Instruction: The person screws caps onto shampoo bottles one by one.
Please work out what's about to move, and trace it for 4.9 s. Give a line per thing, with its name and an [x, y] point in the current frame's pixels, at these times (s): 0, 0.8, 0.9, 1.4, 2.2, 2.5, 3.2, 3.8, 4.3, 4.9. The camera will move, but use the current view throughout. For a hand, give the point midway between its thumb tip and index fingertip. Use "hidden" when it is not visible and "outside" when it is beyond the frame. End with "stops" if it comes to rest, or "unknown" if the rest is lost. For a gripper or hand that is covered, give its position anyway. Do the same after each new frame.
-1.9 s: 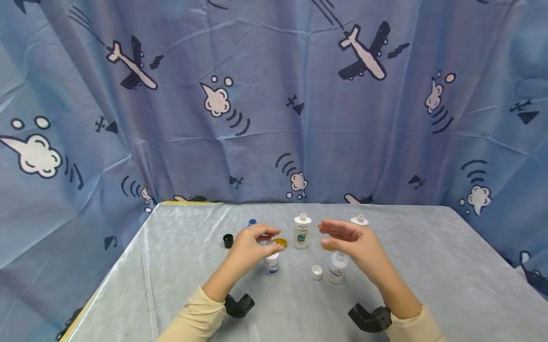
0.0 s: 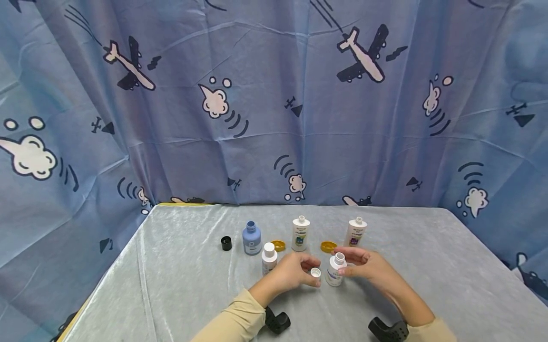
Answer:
small white bottle: [337, 270] [336, 270] [336, 270] [336, 268] [332, 259] [328, 251] [327, 250] [327, 252] stops
white screw cap: [315, 274] [314, 276] [314, 276] [314, 266] [306, 246] [304, 241] [300, 239] [299, 237] stops
left hand: [329, 275] [328, 279] [328, 279] [328, 268] [320, 247] [318, 242] [314, 237] [311, 237] [311, 232] [310, 232]
right hand: [344, 257] [343, 265] [343, 265] [343, 263] [336, 252] [332, 246] [329, 245] [327, 246] stops

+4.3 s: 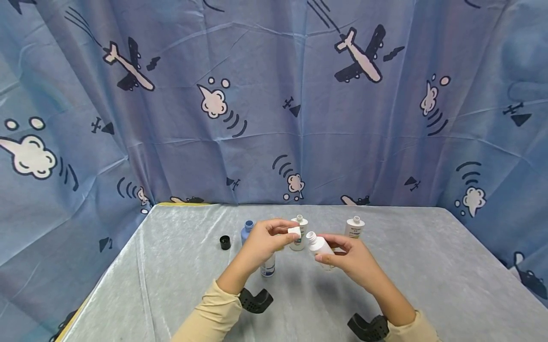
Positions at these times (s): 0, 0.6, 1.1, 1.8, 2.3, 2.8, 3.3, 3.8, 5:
white screw cap: [295, 233] [297, 233] [301, 238] [303, 242] stops
left hand: [308, 231] [308, 231] [312, 234] [316, 239] [317, 236] [313, 239] stops

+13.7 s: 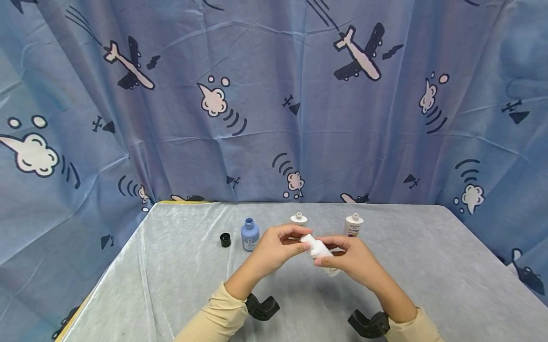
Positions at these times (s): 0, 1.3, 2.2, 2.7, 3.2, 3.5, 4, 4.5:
white screw cap: [307, 240] [308, 239] [309, 244] [306, 242] [308, 244] [310, 246] [320, 239] [324, 242]

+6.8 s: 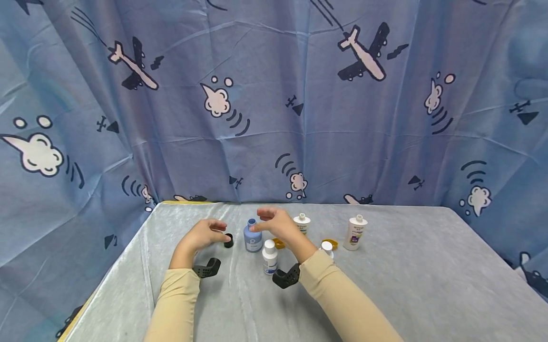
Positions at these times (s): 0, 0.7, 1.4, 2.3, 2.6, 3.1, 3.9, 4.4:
blue bottle: [253, 237] [253, 235] [253, 236] [278, 211] [298, 226] [314, 248] [318, 261] [317, 265]
black screw cap: [229, 240] [228, 240] [227, 241] [239, 216] [254, 217] [266, 223] [283, 238] [293, 242]
left hand: [238, 233] [238, 236] [240, 239] [252, 212] [265, 215] [277, 222] [295, 238] [306, 240]
right hand: [262, 220] [260, 231] [262, 231] [288, 208] [306, 221] [320, 240] [319, 254] [317, 257]

